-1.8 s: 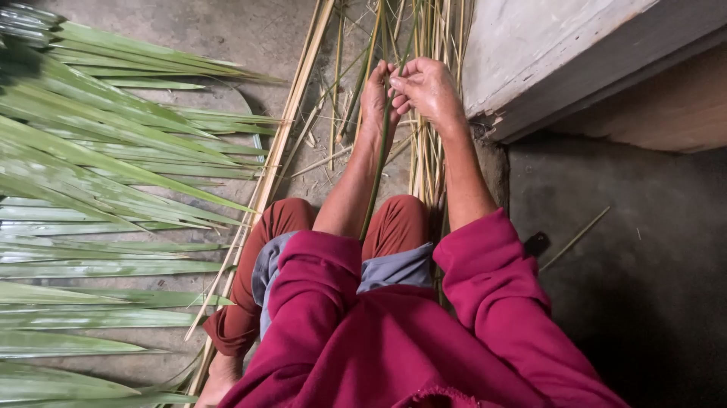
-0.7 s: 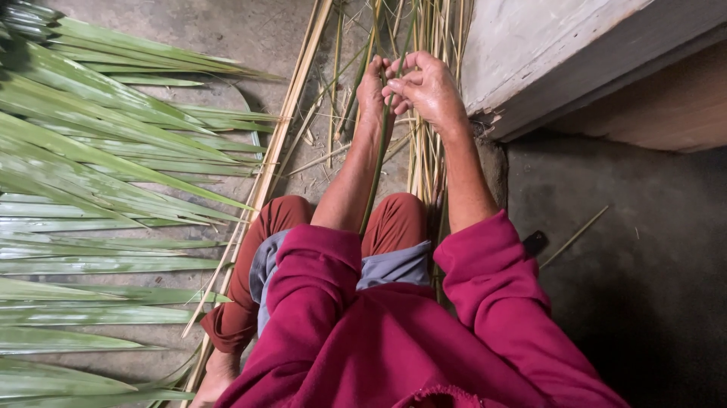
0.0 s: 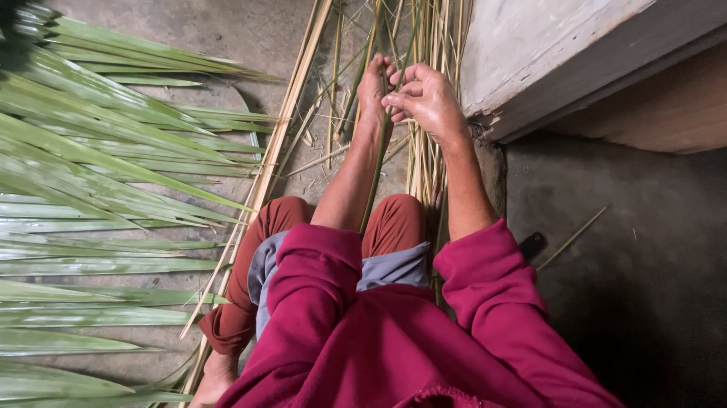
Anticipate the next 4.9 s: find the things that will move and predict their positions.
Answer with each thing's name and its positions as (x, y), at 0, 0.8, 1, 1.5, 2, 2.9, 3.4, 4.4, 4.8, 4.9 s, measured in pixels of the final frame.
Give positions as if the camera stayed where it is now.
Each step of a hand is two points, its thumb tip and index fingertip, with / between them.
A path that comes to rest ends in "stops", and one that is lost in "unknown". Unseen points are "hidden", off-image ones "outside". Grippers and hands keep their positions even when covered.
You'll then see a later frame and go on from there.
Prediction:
left hand: (377, 56)/(386, 62) (381, 68)/(386, 88) (380, 65)/(383, 81) (376, 64)/(379, 82) (372, 64)/(379, 80) (392, 58)/(417, 54) (383, 61)/(390, 69) (376, 62)/(387, 67) stops
right hand: (392, 96)/(394, 83) (400, 83)/(399, 67) (396, 83)/(396, 66) (397, 82)/(395, 69) (397, 88)/(398, 74) (402, 74)/(400, 67) (397, 67)/(401, 62) (391, 76)/(399, 72) (390, 79)/(395, 76) (388, 84)/(393, 80)

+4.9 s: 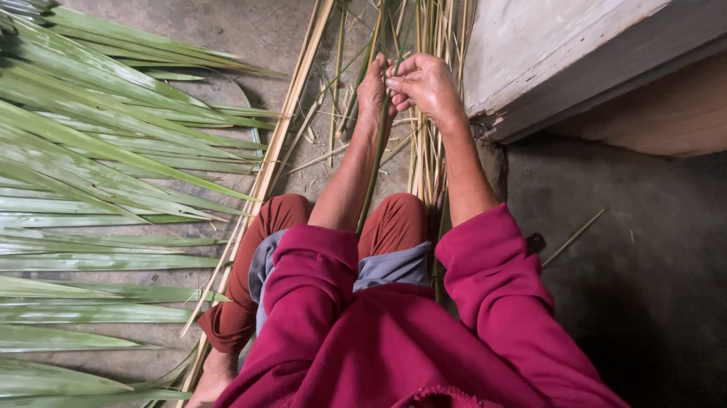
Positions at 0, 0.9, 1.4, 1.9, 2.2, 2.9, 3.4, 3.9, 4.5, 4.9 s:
left hand: (377, 57)/(386, 63) (376, 42)/(387, 47) (388, 51)/(411, 65) (383, 59)/(399, 77) (380, 61)/(389, 76) (372, 59)/(380, 68) (369, 54)/(378, 63) (400, 43)/(424, 54) (373, 67)/(384, 69) (369, 65)/(380, 69)
right hand: (392, 82)/(397, 79) (396, 75)/(402, 70) (396, 77)/(401, 73) (404, 70)/(405, 65) (402, 68)/(405, 60) (394, 78)/(401, 65) (394, 86)/(397, 76) (409, 69)/(409, 65) (387, 82)/(385, 74) (391, 83)/(389, 79)

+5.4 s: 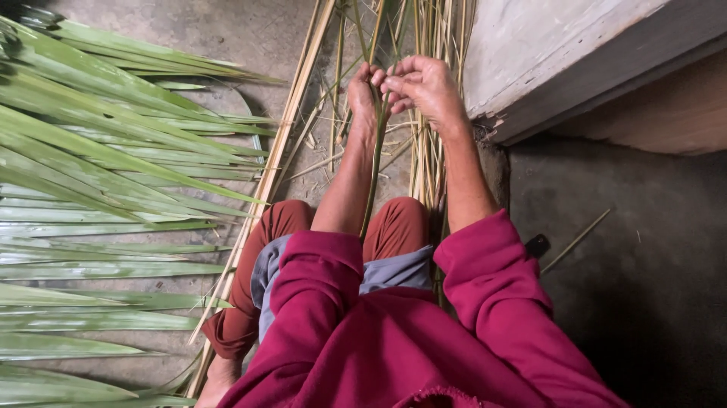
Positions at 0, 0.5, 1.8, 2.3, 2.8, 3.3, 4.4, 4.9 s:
left hand: (362, 65)/(368, 73) (372, 45)/(378, 58) (374, 66)/(381, 76) (369, 68)/(376, 78) (387, 57)/(407, 77) (378, 76)/(388, 82) (383, 68)/(391, 75) (382, 67)/(393, 75)

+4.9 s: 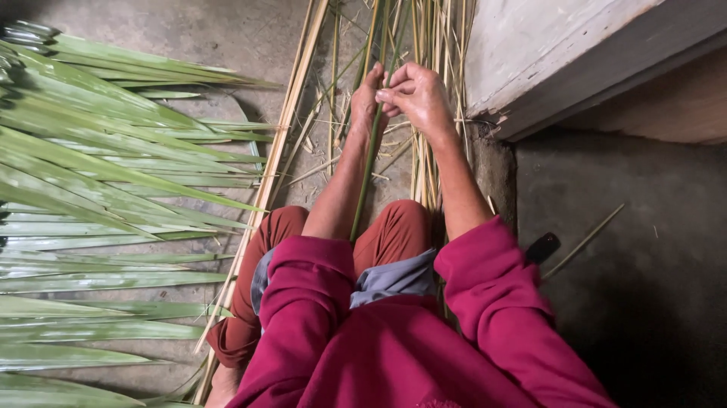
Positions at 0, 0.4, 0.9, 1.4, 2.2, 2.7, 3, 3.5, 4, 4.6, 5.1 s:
long green palm leaf strip: (377, 119) (378, 118) (378, 119) (383, 117) (377, 115) (380, 110) (380, 109) (382, 111) (386, 94) (395, 86) (395, 87)
left hand: (375, 68)/(386, 75) (378, 57)/(391, 64) (385, 57)/(392, 73) (379, 62)/(385, 77) (372, 55)/(381, 68) (380, 47)/(394, 66) (378, 48)/(389, 68) (371, 53)/(382, 69) (378, 19)/(410, 37) (380, 29)/(393, 36) (378, 26)/(389, 32)
right hand: (384, 92)/(391, 88) (384, 93)/(391, 87) (390, 78)/(393, 77) (389, 83)/(393, 85) (381, 91)/(387, 87) (387, 89)/(392, 86) (384, 93)/(390, 89) (386, 92)/(392, 88) (399, 54)/(396, 53) stops

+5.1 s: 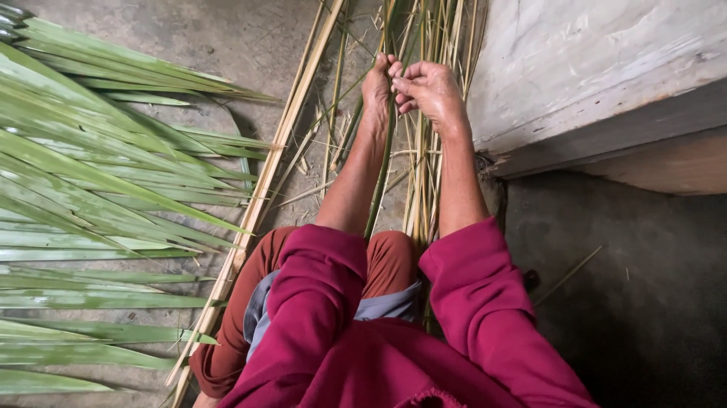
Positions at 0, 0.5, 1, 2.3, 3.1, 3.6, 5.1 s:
long green palm leaf strip: (392, 114) (391, 110) (392, 113) (392, 116) (390, 121) (389, 123) (389, 129)
left hand: (379, 53)/(389, 61) (383, 49)/(410, 57) (382, 60)/(393, 66) (396, 62)/(403, 82) (385, 69)/(392, 73) (383, 65)/(392, 71) (373, 67)/(389, 81)
right hand: (397, 83)/(399, 82) (396, 84)/(400, 86) (396, 87)/(399, 89) (400, 84)/(404, 83) (398, 87)/(408, 86) (396, 101)/(405, 93) (392, 112)/(403, 101)

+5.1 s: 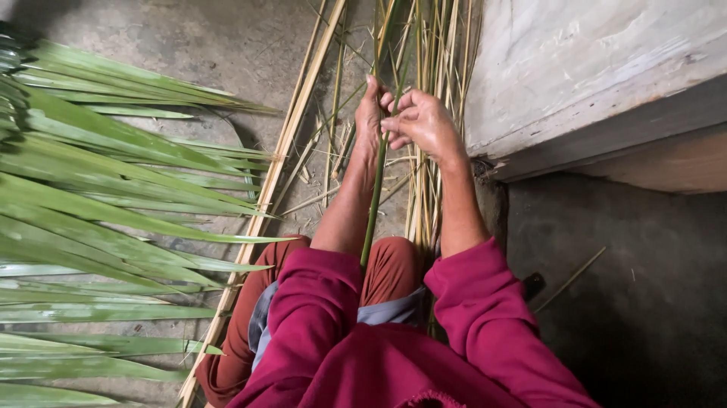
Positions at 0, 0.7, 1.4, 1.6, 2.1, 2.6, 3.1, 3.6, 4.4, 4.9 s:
long green palm leaf strip: (384, 137) (388, 137) (386, 147) (384, 136) (388, 132) (393, 136) (390, 140) (392, 145) (383, 143) (385, 157)
left hand: (366, 77)/(382, 90) (371, 91)/(393, 95) (356, 85)/(380, 95) (362, 74)/(399, 79) (392, 143)/(396, 156) (403, 150)/(402, 165) (403, 147)/(399, 160) (407, 154)/(399, 167) (380, 102)/(397, 112) (378, 106)/(385, 117)
right hand: (386, 120)/(395, 109) (390, 118)/(399, 107) (388, 136)/(394, 125) (388, 128)/(389, 118) (396, 99)/(396, 98) (402, 102)/(407, 104) (401, 105)/(405, 105) (400, 113)/(408, 118) (378, 158)/(386, 131) (377, 187)/(382, 139)

